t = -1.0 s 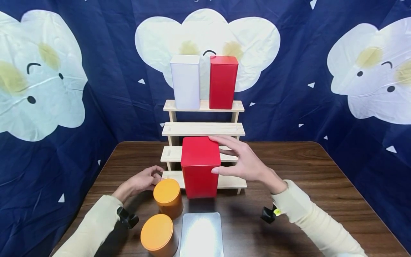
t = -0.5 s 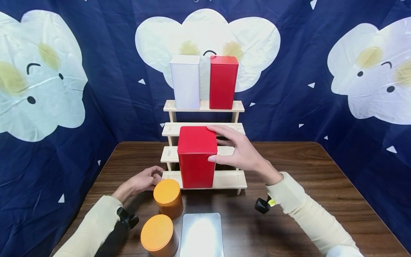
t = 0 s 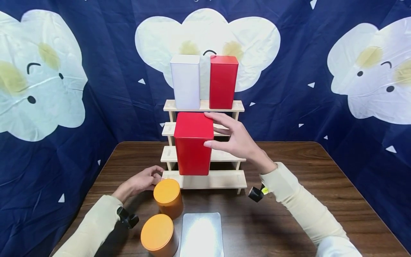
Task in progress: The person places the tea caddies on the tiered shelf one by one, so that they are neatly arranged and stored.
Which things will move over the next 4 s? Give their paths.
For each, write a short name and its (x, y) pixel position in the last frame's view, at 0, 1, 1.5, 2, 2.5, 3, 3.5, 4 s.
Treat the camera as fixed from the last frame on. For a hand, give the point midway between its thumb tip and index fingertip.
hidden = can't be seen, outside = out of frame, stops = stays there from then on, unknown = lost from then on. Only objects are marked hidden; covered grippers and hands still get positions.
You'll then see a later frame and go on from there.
red rectangular tea tin: (194, 143) (188, 127) (186, 123) (185, 117) (184, 113) stops
right hand: (201, 128) (194, 110) (191, 105) (190, 97) (189, 93) (188, 93) (188, 94) (191, 92)

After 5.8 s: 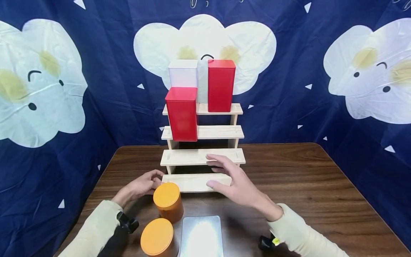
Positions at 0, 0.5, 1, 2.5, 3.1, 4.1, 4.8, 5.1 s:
black rectangular tea tin: (201, 240) (201, 240) (201, 240) (205, 236) (207, 228) (221, 183) (224, 157) (223, 143)
right hand: (203, 170) (202, 198) (204, 232) (211, 236) (213, 221) (227, 175) (230, 146) (228, 132)

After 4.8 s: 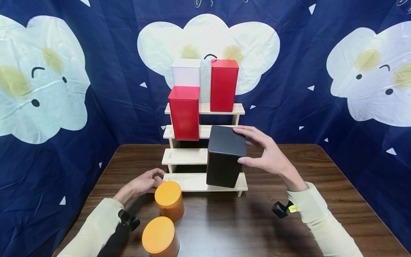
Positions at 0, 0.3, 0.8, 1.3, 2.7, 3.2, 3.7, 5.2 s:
black rectangular tea tin: (225, 156) (225, 143) (222, 132) (223, 125) (224, 114) stops
right hand: (232, 146) (231, 132) (227, 118) (228, 110) (231, 98) (231, 98) (231, 97) (225, 103)

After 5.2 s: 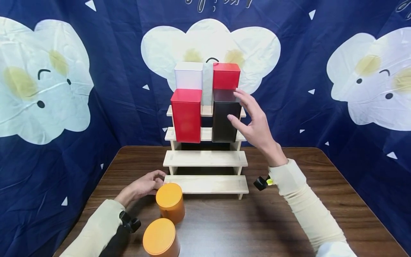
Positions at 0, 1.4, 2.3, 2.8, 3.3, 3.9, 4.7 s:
orange round tea tin: (170, 203) (170, 203) (171, 202) (170, 203) (170, 204) (170, 197) (183, 174)
right hand: (227, 106) (174, 181) (162, 198) (162, 198) (160, 199) (163, 189) (176, 167)

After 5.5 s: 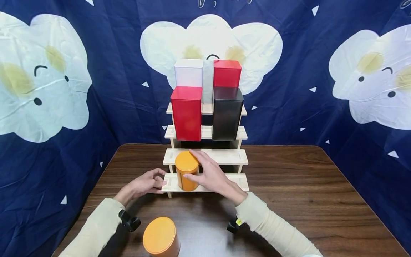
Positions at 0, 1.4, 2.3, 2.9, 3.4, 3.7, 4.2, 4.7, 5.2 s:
right hand: (181, 163) (181, 159) (167, 181) (157, 202) (154, 219) (153, 229) (153, 237) stops

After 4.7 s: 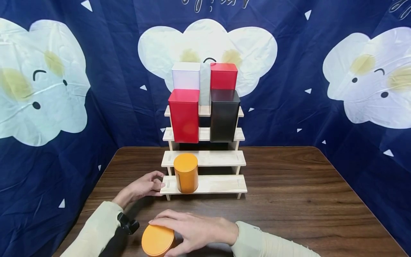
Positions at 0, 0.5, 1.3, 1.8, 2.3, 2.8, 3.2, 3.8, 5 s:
orange round tea tin: (160, 242) (160, 242) (159, 239) (161, 235) (167, 228) (176, 218) (182, 211) (194, 202) (213, 180)
right hand: (150, 240) (151, 240) (151, 237) (154, 231) (160, 224) (170, 213) (175, 207) (187, 196) (206, 173)

